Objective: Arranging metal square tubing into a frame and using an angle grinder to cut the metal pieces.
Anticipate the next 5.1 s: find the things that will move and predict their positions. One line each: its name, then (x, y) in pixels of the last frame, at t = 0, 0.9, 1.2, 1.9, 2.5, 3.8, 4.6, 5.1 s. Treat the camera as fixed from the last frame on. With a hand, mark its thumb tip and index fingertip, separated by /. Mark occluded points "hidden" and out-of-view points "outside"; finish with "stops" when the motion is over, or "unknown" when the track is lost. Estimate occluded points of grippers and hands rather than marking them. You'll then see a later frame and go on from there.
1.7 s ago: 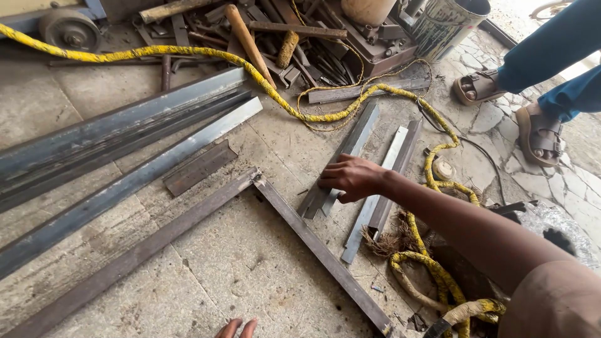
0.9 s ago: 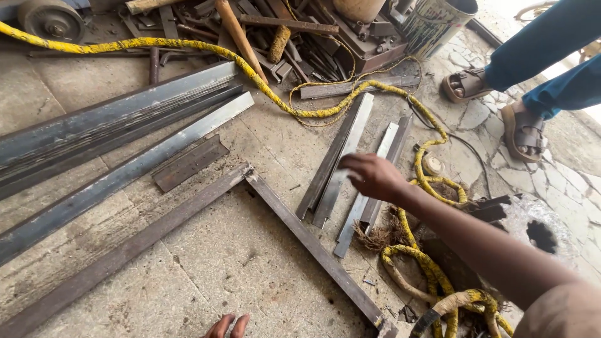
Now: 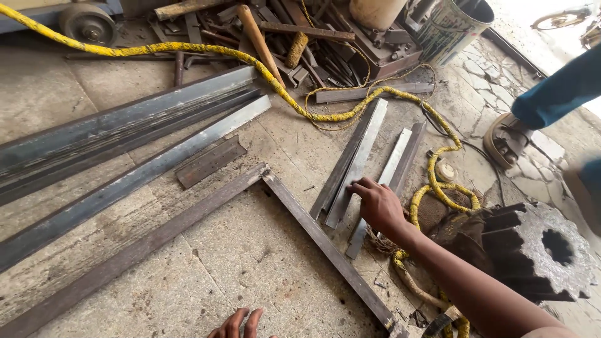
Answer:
long grey angle iron: (122, 120) (122, 120) (122, 120) (122, 120) (104, 110) (125, 118) hidden hidden
left hand: outside/(261, 306) (253, 320)/(252, 310) (199, 296)/(191, 286) (45, 157)/(38, 139) (58, 165)/(39, 155) (72, 166)/(58, 148) unknown
right hand: (369, 196)/(346, 190) (346, 212)/(328, 170) (351, 211)/(338, 200) (319, 159)/(326, 146) (266, 134)/(278, 123) (263, 134)/(274, 122) (269, 151)/(280, 133) unknown

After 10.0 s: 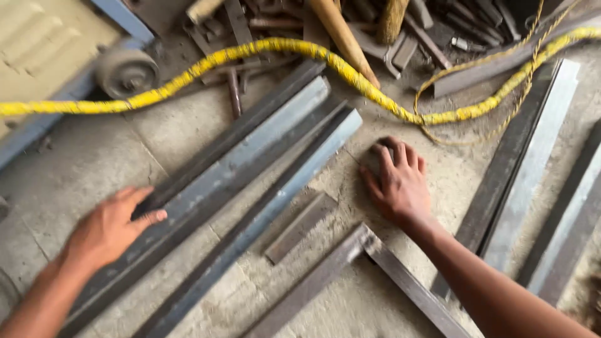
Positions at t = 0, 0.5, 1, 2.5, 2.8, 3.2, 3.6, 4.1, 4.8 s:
left hand: (164, 218)/(146, 191) (154, 196)/(151, 183) (164, 195)/(154, 177) (158, 205)/(153, 181) (191, 217)/(157, 159) (178, 219)/(162, 152) (165, 215)/(164, 157) (195, 220)/(173, 147) (192, 222)/(181, 149)

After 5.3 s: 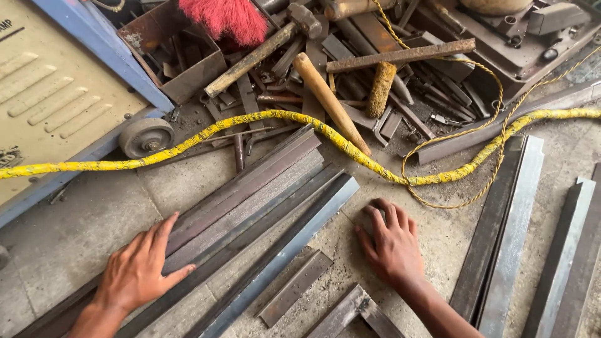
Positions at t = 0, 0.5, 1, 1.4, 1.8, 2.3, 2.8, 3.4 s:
short rusty angle iron offcut: (296, 287) (296, 287) (296, 287) (296, 287) (296, 287) (296, 287) (296, 287) (403, 236)
left hand: (193, 265)/(172, 206) (191, 266)/(173, 208) (203, 279)/(182, 236) (244, 321)/(220, 293) (253, 330)/(210, 309) (254, 334)/(211, 314) (254, 331)/(214, 305) outside/(207, 314)
right hand: (358, 229)/(368, 207) (358, 228)/(368, 205) (359, 229)/(369, 205) (357, 226)/(367, 203) (361, 226)/(369, 204) (368, 195)/(378, 175) (373, 200)/(375, 190) (424, 224)/(424, 223)

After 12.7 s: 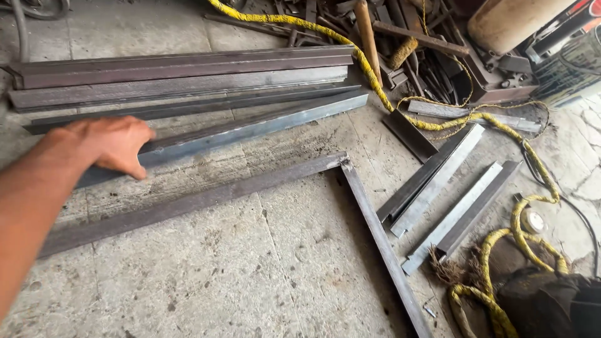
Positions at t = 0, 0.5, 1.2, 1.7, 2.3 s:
long blue-grey angle iron: (211, 141) (258, 192) (299, 332) outside (298, 326)
left hand: (140, 180)/(144, 151) (182, 246)/(199, 202) outside outside outside

